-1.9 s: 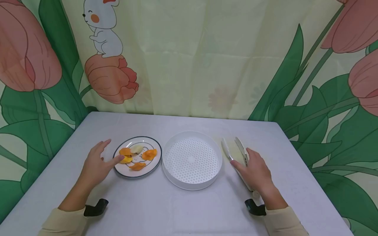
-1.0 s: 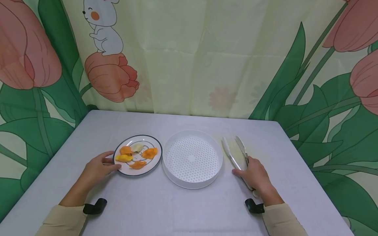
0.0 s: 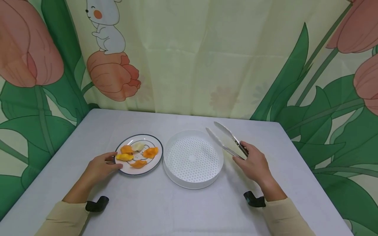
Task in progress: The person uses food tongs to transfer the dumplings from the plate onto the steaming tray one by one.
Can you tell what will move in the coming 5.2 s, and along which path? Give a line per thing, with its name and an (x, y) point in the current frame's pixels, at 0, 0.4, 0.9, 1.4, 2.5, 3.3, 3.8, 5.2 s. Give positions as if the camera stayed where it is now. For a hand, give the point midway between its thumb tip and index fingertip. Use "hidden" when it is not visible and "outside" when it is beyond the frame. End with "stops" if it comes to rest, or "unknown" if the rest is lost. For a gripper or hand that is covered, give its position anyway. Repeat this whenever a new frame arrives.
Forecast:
white and steel food tongs: (233, 146) (207, 144) (186, 144) (169, 146) (164, 144) (176, 140) (195, 141) (209, 146)
pale cream dumpling: (138, 147) (138, 147) (138, 147) (138, 147) (138, 146) (147, 136) (164, 133) (182, 141)
right hand: (240, 149) (216, 146) (192, 146) (176, 148) (170, 147) (183, 143) (203, 145) (217, 149)

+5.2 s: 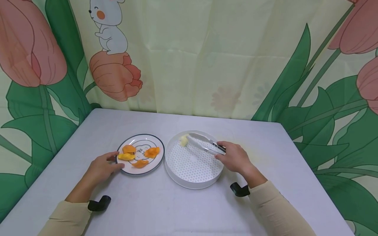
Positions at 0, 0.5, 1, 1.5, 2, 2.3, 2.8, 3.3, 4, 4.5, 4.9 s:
white and steel food tongs: (210, 146) (210, 144) (198, 148) (184, 155) (172, 160) (170, 160) (166, 162) (165, 162) (173, 154) (188, 147) (198, 144)
orange dumpling: (140, 164) (140, 164) (140, 164) (140, 164) (140, 164) (140, 164) (140, 164) (139, 165) (143, 153) (158, 143) (171, 138)
right hand: (219, 149) (218, 147) (207, 151) (193, 158) (182, 161) (179, 162) (175, 164) (174, 164) (183, 157) (197, 151) (206, 148)

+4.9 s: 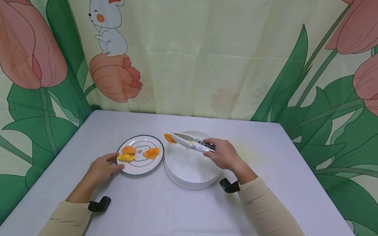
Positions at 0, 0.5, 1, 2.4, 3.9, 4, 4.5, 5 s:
white and steel food tongs: (197, 144) (203, 145) (206, 147) (203, 147) (174, 150) (172, 151) (168, 151) (166, 151)
orange dumpling: (170, 138) (176, 138) (179, 141) (177, 147) stops
right hand: (205, 148) (211, 147) (212, 150) (210, 149) (183, 152) (181, 153) (177, 153) (175, 153)

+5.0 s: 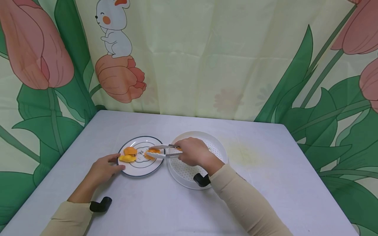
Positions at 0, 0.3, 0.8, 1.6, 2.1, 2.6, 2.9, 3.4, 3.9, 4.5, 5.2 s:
white and steel food tongs: (169, 151) (173, 149) (203, 145) (223, 147) (222, 146) (185, 151) (165, 158) (157, 159) (157, 157) (186, 148) (208, 158)
orange dumpling: (153, 153) (153, 149) (180, 140) (202, 141) stops
yellow dumpling: (127, 159) (127, 159) (127, 159) (127, 159) (127, 159) (127, 159) (127, 159) (127, 159) (129, 156) (156, 140) (178, 148)
right hand: (178, 153) (183, 151) (212, 148) (231, 151) (230, 149) (192, 154) (173, 160) (164, 159) (165, 159) (195, 153) (216, 162)

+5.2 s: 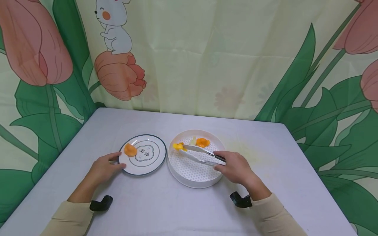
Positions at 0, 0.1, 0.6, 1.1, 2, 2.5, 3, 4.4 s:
white and steel food tongs: (209, 157) (207, 159) (205, 160) (187, 151) (155, 150) (153, 150) (165, 145) (217, 157)
yellow dumpling: (179, 147) (178, 149) (177, 154) stops
orange dumpling: (130, 150) (130, 150) (130, 150) (130, 150) (130, 150) (128, 149) (137, 141) (189, 150)
right hand: (216, 161) (215, 162) (213, 162) (193, 154) (162, 152) (160, 152) (174, 148) (226, 162)

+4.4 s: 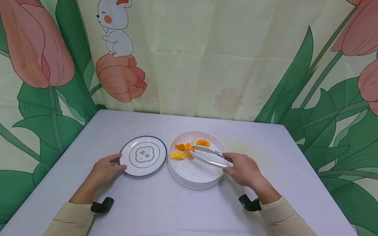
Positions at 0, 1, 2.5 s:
white and steel food tongs: (217, 158) (208, 160) (158, 185)
right hand: (226, 162) (212, 162) (161, 189)

